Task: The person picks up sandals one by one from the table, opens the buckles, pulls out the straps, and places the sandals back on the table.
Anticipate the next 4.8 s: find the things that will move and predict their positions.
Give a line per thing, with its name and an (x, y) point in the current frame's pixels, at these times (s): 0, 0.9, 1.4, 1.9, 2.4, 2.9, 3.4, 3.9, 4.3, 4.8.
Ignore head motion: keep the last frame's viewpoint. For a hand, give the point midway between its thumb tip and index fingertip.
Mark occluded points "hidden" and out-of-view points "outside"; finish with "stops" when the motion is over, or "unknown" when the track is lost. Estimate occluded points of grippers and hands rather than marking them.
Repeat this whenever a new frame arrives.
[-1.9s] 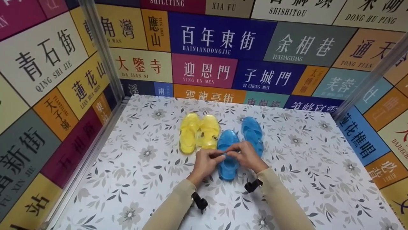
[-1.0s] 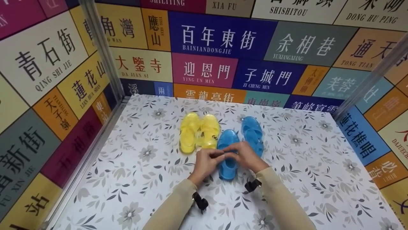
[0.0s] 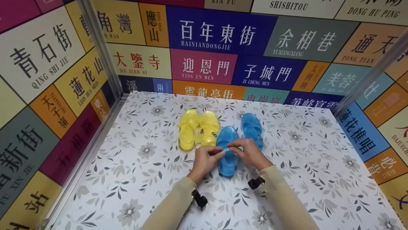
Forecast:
blue plastic sandal: (227, 151) (227, 151) (228, 151) (227, 151) (227, 152) (228, 151) (229, 147) (230, 141) (229, 138) (229, 134)
left hand: (228, 147) (225, 146) (226, 146) (225, 146) (227, 159) (227, 163) (228, 160) (230, 154) (232, 151) (231, 148)
right hand: (231, 145) (232, 145) (226, 142) (228, 140) (237, 155) (235, 162) (236, 161) (238, 154) (238, 149) (238, 146)

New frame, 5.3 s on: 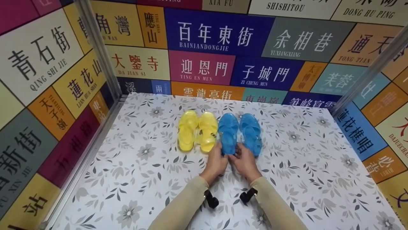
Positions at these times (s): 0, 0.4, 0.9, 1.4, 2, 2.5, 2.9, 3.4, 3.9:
blue plastic sandal: (251, 134) (251, 134) (251, 134) (251, 134) (251, 135) (251, 137) (251, 143) (250, 150) (250, 153)
left hand: (230, 145) (230, 144) (230, 154) (246, 161) (251, 150) (253, 155) (251, 159) (249, 170) (245, 170)
right hand: (235, 146) (235, 144) (240, 151) (257, 158) (262, 146) (260, 148) (262, 155) (261, 164) (259, 166)

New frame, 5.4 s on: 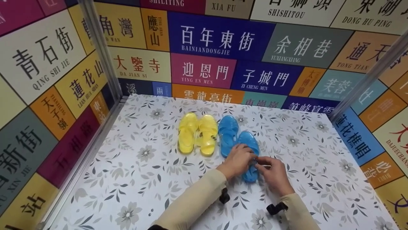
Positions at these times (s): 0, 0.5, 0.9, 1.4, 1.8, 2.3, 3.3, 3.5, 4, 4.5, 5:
left hand: (258, 156) (259, 161) (261, 161) stops

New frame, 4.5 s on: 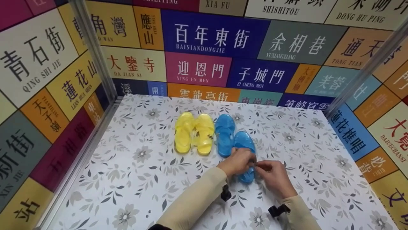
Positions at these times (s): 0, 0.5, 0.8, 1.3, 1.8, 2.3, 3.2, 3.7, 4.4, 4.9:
left hand: (258, 162) (259, 160) (259, 159) (258, 160) (259, 159) (259, 160) (254, 159) stops
right hand: (258, 163) (256, 160) (257, 161) (258, 162) (259, 163) (258, 161) (257, 156) (253, 158) stops

